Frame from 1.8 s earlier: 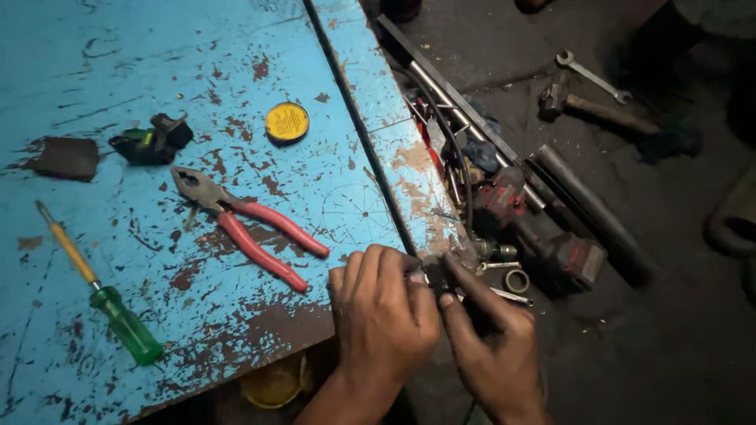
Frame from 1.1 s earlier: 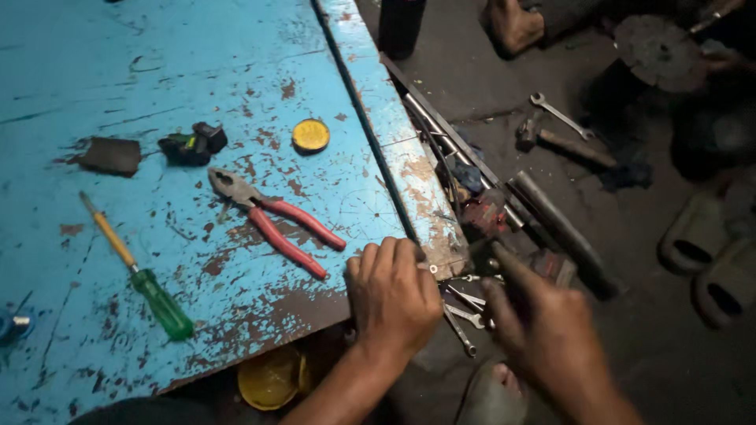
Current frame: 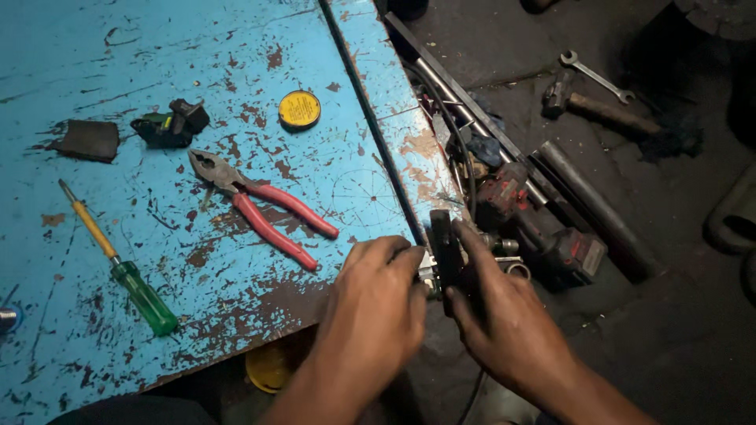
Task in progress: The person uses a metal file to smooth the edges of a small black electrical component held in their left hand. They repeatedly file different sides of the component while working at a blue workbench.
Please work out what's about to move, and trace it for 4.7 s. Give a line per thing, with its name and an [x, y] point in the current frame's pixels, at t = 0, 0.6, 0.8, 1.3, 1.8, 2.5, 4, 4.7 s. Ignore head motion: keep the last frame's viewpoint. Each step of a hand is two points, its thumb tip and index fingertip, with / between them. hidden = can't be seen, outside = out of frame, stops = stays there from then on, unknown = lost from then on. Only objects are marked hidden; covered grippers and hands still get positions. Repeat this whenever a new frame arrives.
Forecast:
flat dark metal file: [446, 255] [452, 316] [446, 306] [466, 301] [445, 281] [453, 286] hidden [549, 271]
small black electrical component with metal tabs: [425, 272] [421, 265] [423, 266] [423, 270] [423, 263] [427, 268] hidden [345, 321]
left hand: [415, 287]/[419, 249] [408, 293]/[411, 247] [403, 297]/[411, 246] [414, 317]/[405, 239] [414, 306]/[408, 232] [415, 294]/[415, 241] unknown
right hand: [454, 299]/[461, 224] [470, 350]/[451, 257] [461, 343]/[447, 257] [472, 352]/[468, 261] [454, 331]/[448, 243] [459, 336]/[456, 237] unknown

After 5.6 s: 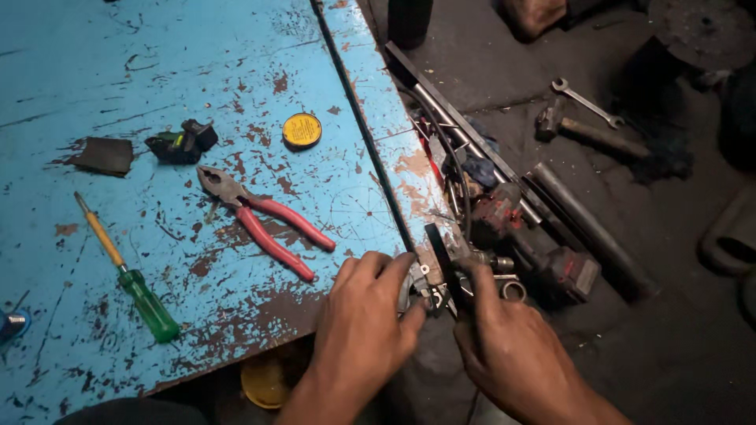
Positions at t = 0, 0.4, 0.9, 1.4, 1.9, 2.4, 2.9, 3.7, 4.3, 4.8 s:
flat dark metal file: [450, 274] [430, 268] [452, 309] [450, 295] [409, 251] [485, 311] [413, 272] [408, 266] [472, 302] [430, 285]
small black electrical component with metal tabs: [419, 283] [420, 287] [420, 291] [420, 285] [412, 285] [419, 295] [415, 299] [417, 302] [421, 290] [416, 293]
left hand: [419, 306]/[410, 255] [420, 319]/[413, 259] [421, 326]/[405, 277] [424, 322]/[406, 264] [412, 324]/[408, 278] [422, 330]/[406, 281] [409, 324]/[405, 280] [412, 328]/[407, 280] [421, 327]/[408, 278] [417, 324]/[410, 272]
right hand: [464, 327]/[470, 260] [459, 333]/[443, 241] [501, 372]/[461, 283] [494, 370]/[471, 285] [446, 316]/[420, 232] [512, 382]/[497, 296] [449, 326]/[424, 245] [457, 329]/[429, 254] [504, 384]/[483, 291] [468, 348]/[438, 266]

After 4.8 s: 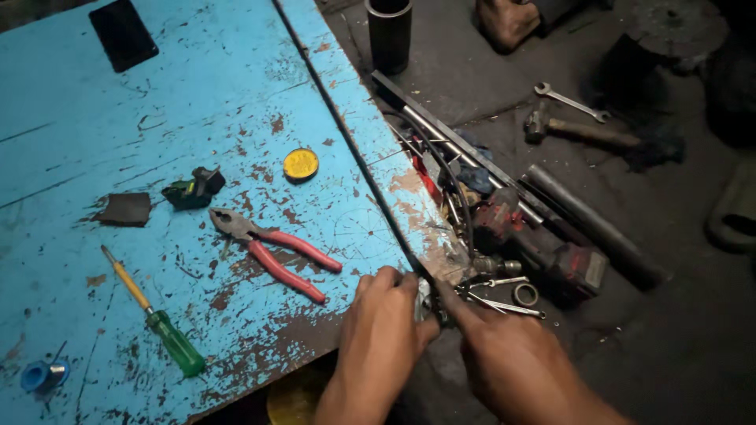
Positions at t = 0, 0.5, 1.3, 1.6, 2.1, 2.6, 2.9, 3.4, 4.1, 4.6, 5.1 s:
flat dark metal file: [436, 292] [460, 308] [457, 293] [453, 300] [442, 283] [423, 275] [418, 268] [406, 259] [415, 269] [445, 289] [432, 285]
small black electrical component with metal tabs: [423, 300] [433, 312] [430, 300] [435, 301] [431, 296] [434, 308] [432, 310] [430, 307] [433, 313] [429, 303] [427, 304]
left hand: [428, 329]/[416, 281] [428, 341]/[415, 291] [432, 335]/[412, 281] [434, 323]/[416, 276] [431, 327]/[416, 285] [428, 332]/[417, 286] [422, 328]/[416, 294] [417, 325]/[418, 302] [423, 325]/[417, 299] [429, 333]/[415, 295] [430, 332]/[415, 291]
right hand: [478, 348]/[442, 273] [494, 346]/[453, 291] [512, 361]/[471, 274] [506, 362]/[461, 280] [492, 334]/[445, 266] [467, 324]/[430, 260] [474, 325]/[429, 258] [456, 318]/[415, 253] [464, 329]/[423, 263] [512, 345]/[457, 286] [487, 335]/[438, 273]

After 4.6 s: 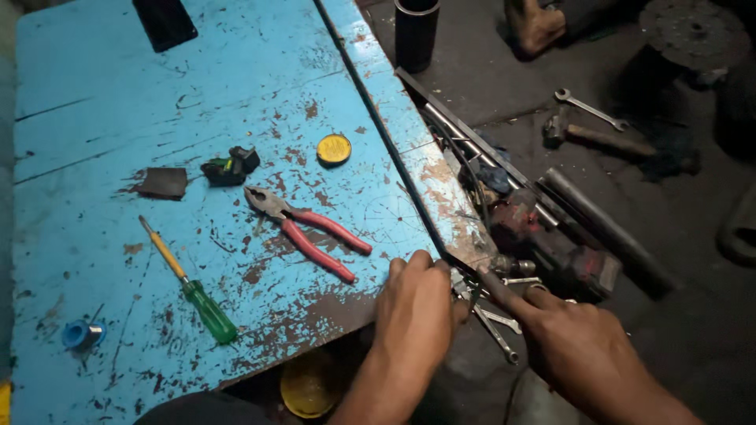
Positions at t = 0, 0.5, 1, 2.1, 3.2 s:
flat dark metal file: [472, 275] [460, 270] [439, 246] [487, 287] [492, 281]
small black electrical component with metal tabs: [458, 286] [456, 287] [452, 288] [462, 273] [468, 271]
left hand: [458, 314]/[444, 278] [459, 313]/[444, 274] [449, 308]/[447, 274] [467, 300]/[440, 280] [467, 302]/[451, 264]
right hand: [537, 330]/[484, 272] [513, 319]/[467, 258] [490, 306]/[449, 245] [546, 360]/[499, 277] [517, 352]/[500, 274]

